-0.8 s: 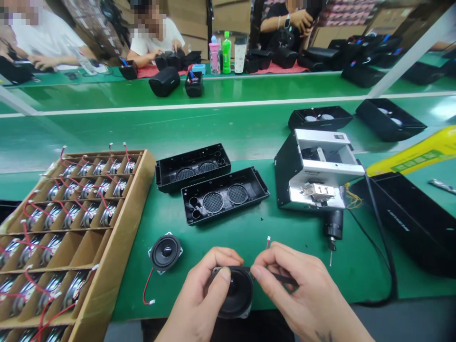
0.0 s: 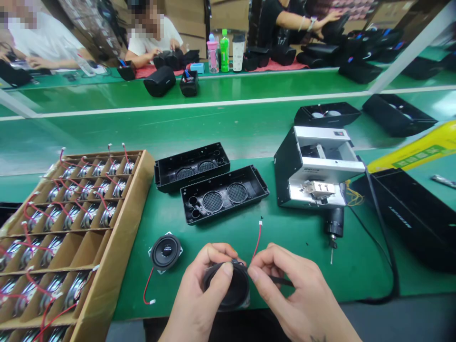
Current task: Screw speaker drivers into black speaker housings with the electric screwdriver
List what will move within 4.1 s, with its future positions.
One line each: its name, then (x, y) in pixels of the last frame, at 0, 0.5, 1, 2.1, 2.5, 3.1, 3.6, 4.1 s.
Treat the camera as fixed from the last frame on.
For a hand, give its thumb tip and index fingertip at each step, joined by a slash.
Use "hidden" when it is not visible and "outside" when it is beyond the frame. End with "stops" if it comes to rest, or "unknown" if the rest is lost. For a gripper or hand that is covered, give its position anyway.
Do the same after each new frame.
round speaker driver with red wire: (227, 285) (228, 284) (226, 281) (230, 304) (231, 303) (229, 301) (228, 298) (228, 292)
thin black foam strip: (269, 277) (267, 278) (257, 271) (236, 274) (242, 272) (242, 272) (247, 269) (255, 272)
left hand: (235, 261)/(232, 270) (236, 260)/(230, 268) (237, 260)/(228, 271) (226, 283)/(233, 288) (225, 284)/(234, 287) (224, 277)/(230, 279) (224, 273)/(224, 276) (227, 268)/(223, 275)
right hand: (254, 266)/(253, 280) (253, 266)/(254, 283) (241, 276)/(241, 269) (239, 270)/(247, 276) (244, 264)/(252, 280) (244, 267)/(242, 273) (245, 264)/(249, 278) (246, 268)/(247, 282)

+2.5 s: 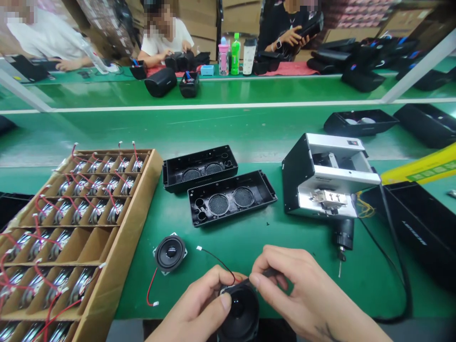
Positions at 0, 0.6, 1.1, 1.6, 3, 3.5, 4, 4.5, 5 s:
round speaker driver with red wire: (238, 313) (236, 310) (235, 307) (234, 300) (237, 319) (238, 320) (238, 321) (239, 322) (237, 316)
thin black foam strip: (249, 281) (250, 280) (254, 278) (262, 282) (250, 314) (245, 290) (246, 293) (250, 287) (250, 288)
left hand: (233, 292)/(240, 296) (231, 285)/(236, 287) (231, 280)/(230, 282) (235, 275)/(229, 282) outside/(214, 285) unknown
right hand: (252, 273)/(259, 289) (252, 276)/(249, 282) (254, 273)/(257, 288) (254, 276)/(254, 292) (243, 331)/(243, 328) (249, 292)/(258, 299) (252, 283)/(249, 291) (253, 278)/(259, 291) (254, 279)/(258, 294)

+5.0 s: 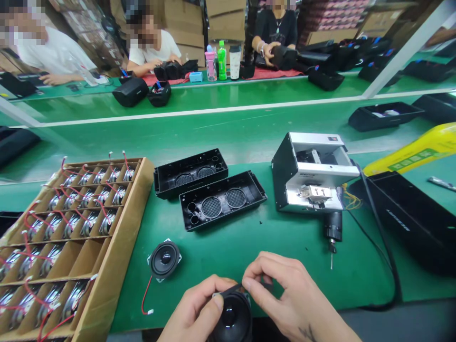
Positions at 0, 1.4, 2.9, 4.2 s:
thin black foam strip: (242, 287) (246, 288) (230, 292) hidden
left hand: (227, 292)/(242, 296) (232, 287)/(231, 297) (227, 301)/(240, 301) (231, 289)/(229, 297)
right hand: (246, 278)/(250, 292) (243, 297)/(234, 284) (238, 279)/(242, 288) (246, 279)/(247, 290)

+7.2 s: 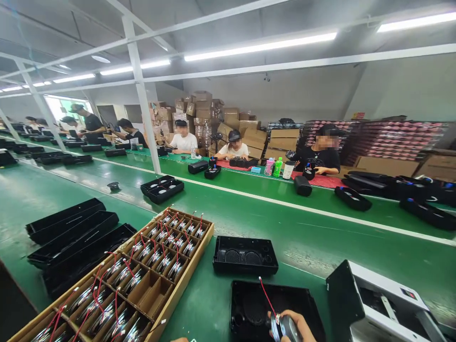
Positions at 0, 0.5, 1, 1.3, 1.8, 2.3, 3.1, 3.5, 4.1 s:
round speaker driver with red wire: hidden hidden outside outside outside outside outside outside (280, 338)

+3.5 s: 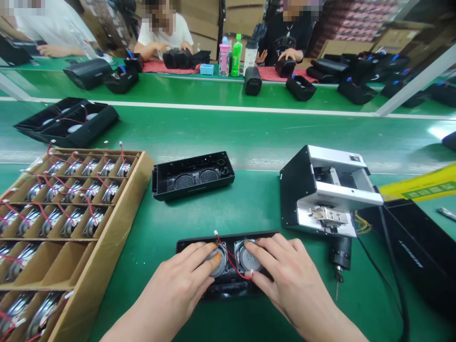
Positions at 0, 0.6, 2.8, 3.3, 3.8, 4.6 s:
round speaker driver with red wire: (249, 256) (261, 300) stops
black electric screwdriver: (341, 251) (341, 251) hidden hidden hidden (398, 327)
left hand: (211, 270)/(223, 259) (201, 277)/(220, 262) (245, 289)/(262, 270) unknown
right hand: (251, 267)/(245, 248) (346, 253)/(334, 231) unknown

